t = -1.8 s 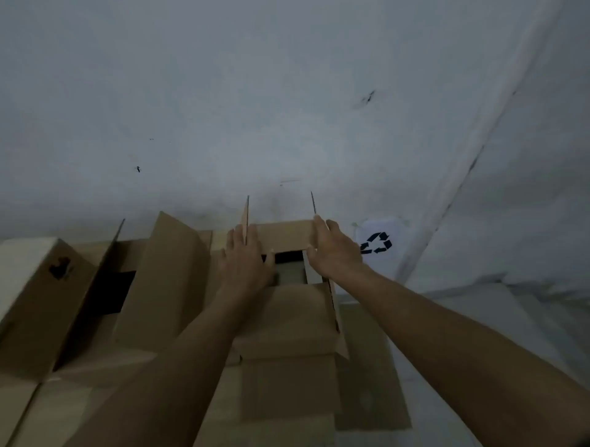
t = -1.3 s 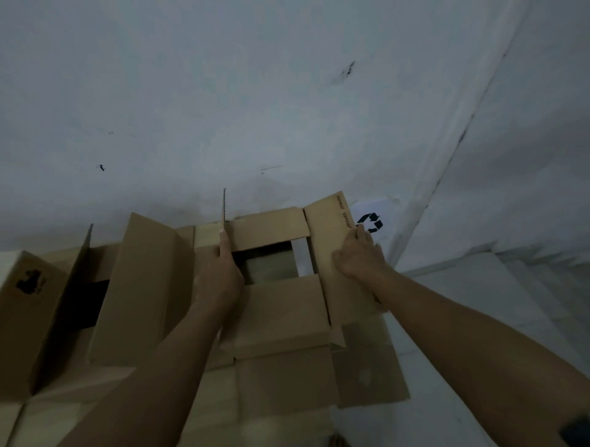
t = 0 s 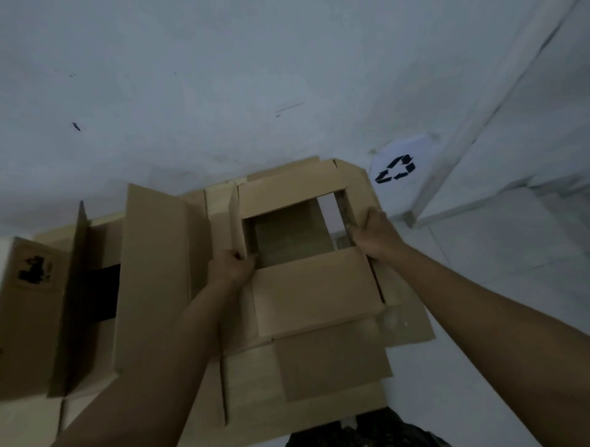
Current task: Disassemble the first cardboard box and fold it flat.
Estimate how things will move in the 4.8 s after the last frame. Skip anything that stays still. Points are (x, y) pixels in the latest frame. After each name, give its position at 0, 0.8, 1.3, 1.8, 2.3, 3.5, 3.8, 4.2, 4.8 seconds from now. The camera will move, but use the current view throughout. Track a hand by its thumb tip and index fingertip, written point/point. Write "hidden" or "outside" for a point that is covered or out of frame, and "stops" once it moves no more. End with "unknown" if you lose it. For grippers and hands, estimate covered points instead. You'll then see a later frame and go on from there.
brown cardboard box with lettered flaps: (302, 253) (293, 253) (292, 262) (297, 259) (301, 258) (334, 259) (326, 257) (320, 234) (297, 206)
left hand: (256, 251)/(248, 262) (276, 192)/(274, 182) (261, 160)/(264, 121) (286, 185)/(277, 167) (285, 181)/(279, 176) (361, 196)/(365, 195) (319, 192)/(336, 184) (261, 139)/(277, 144) (78, 145)/(116, 134)
right hand: (348, 224)/(366, 214) (300, 251)/(324, 267) (289, 333)/(314, 321) (299, 296)/(335, 323) (304, 295)/(331, 320) (415, 232)/(395, 244) (396, 240)/(386, 250) (412, 193)/(432, 219) (478, 141)/(482, 194)

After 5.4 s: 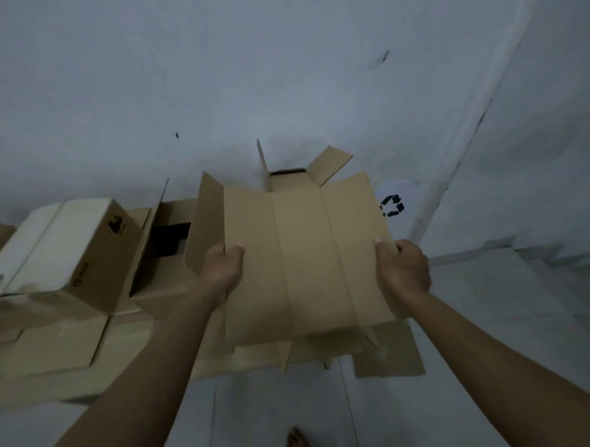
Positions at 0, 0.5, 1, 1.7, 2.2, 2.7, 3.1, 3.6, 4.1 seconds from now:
brown cardboard box with lettered flaps: (309, 253) (312, 274) (310, 261) (323, 251) (314, 257) (316, 277) (318, 276) (339, 268) (428, 271)
left hand: (242, 244)/(247, 241) (261, 293)/(257, 297) (278, 232)/(248, 211) (263, 208)/(254, 219) (259, 219)/(246, 232) (267, 242)/(243, 249) (272, 242)/(260, 250) (290, 215)/(283, 222) (378, 223)/(372, 233)
right hand: (383, 236)/(386, 257) (382, 281)/(393, 289) (357, 220)/(381, 220) (357, 197)/(359, 206) (333, 205)/(337, 220) (340, 232)/(357, 238) (342, 231)/(347, 237) (372, 215)/(377, 220) (471, 226)/(475, 230)

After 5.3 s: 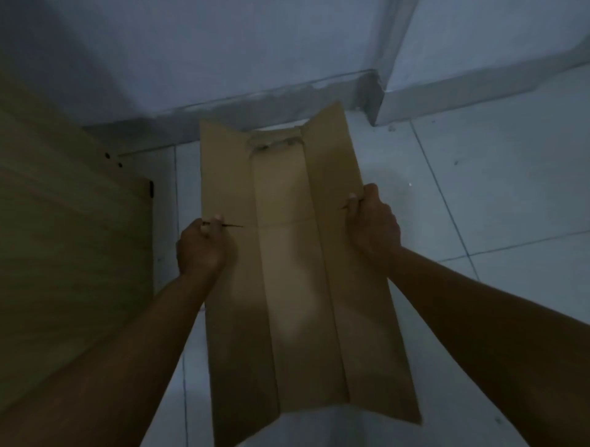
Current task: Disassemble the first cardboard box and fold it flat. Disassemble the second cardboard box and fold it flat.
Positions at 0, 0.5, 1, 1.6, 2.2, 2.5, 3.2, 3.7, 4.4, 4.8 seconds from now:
brown cardboard box with lettered flaps: (295, 267) (294, 257) (292, 253) (289, 259) stops
left hand: (214, 214)/(215, 234) (246, 220)/(229, 197) (265, 225)/(247, 201) unknown
right hand: (353, 192)/(359, 200) (325, 209)/(337, 184) (298, 221)/(308, 196) unknown

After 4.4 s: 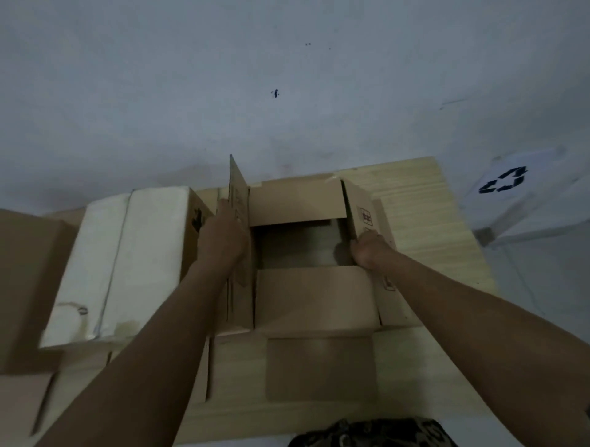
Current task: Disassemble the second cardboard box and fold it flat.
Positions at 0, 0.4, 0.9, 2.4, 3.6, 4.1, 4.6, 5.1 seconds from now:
brown cardboard box with handling symbols and clear tape: (304, 258) (310, 259) (316, 259) (315, 269) (312, 273) (328, 260) (333, 266) (345, 245)
left hand: (235, 218)/(227, 210) (241, 230)/(193, 204) (265, 250)/(268, 252) (291, 192)/(284, 158) (347, 225)/(332, 206) (450, 219)/(369, 215) (363, 217)/(373, 220) (337, 169)/(350, 179)
right hand: (351, 242)/(377, 235) (360, 235)/(380, 230) (362, 236)/(377, 229) (296, 343)/(325, 336) (399, 273)/(411, 262) (440, 265)/(433, 255) (408, 260)/(412, 270) (439, 224)/(425, 250)

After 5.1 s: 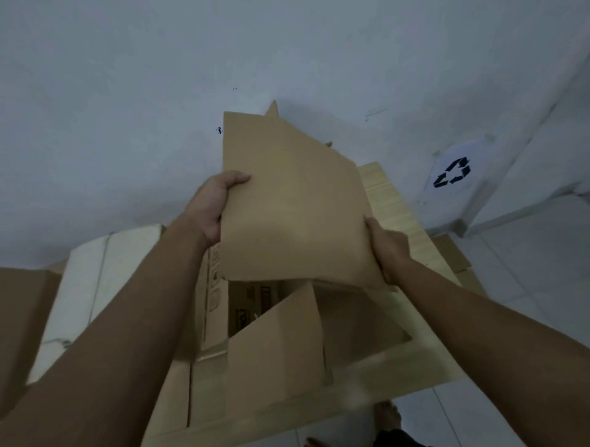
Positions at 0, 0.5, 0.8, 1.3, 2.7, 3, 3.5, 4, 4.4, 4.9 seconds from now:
brown cardboard box with handling symbols and clear tape: (286, 244) (265, 212) (256, 263) (290, 339) (315, 307) (317, 305) (328, 314) (485, 292) outside outside
left hand: (252, 180)/(266, 186) (177, 154)/(193, 157) (179, 231)/(193, 233) (225, 362)/(223, 359) (250, 273)/(230, 294) (253, 267)/(250, 282) (267, 259)/(264, 264) (406, 207)/(389, 212) (557, 180)/(529, 191) (571, 184)/(555, 195)
right hand: (366, 214)/(364, 240) (377, 135)/(384, 161) (358, 199)/(374, 220) (365, 320)/(391, 319) (346, 246)/(379, 251) (344, 241)/(357, 251) (359, 241)/(368, 250) (562, 206)/(558, 217) outside outside

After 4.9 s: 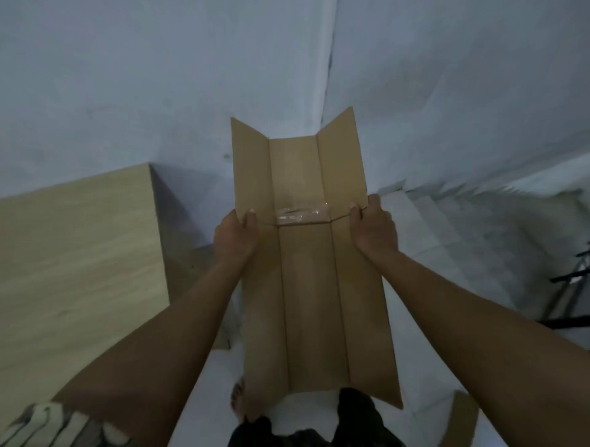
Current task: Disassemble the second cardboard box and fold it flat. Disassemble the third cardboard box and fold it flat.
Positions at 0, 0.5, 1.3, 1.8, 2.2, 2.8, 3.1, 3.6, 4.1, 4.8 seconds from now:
brown cardboard box with handling symbols and clear tape: (309, 263) (311, 265) (288, 281) (284, 287) (280, 288) (280, 286) (280, 286) (280, 286) hidden hidden
left hand: (249, 211)/(249, 220) (261, 239)/(257, 252) (257, 269)/(254, 270) (251, 273)/(248, 275) (259, 275)/(251, 267) (264, 269)/(257, 264) (248, 235)/(239, 224) outside outside outside
right hand: (356, 203)/(366, 203) (334, 220)/(340, 219) (300, 252)/(304, 252) (296, 257)/(301, 256) (287, 265)/(288, 254) (285, 261)/(286, 252) (275, 225)/(273, 210) (93, 158)/(80, 119) outside outside

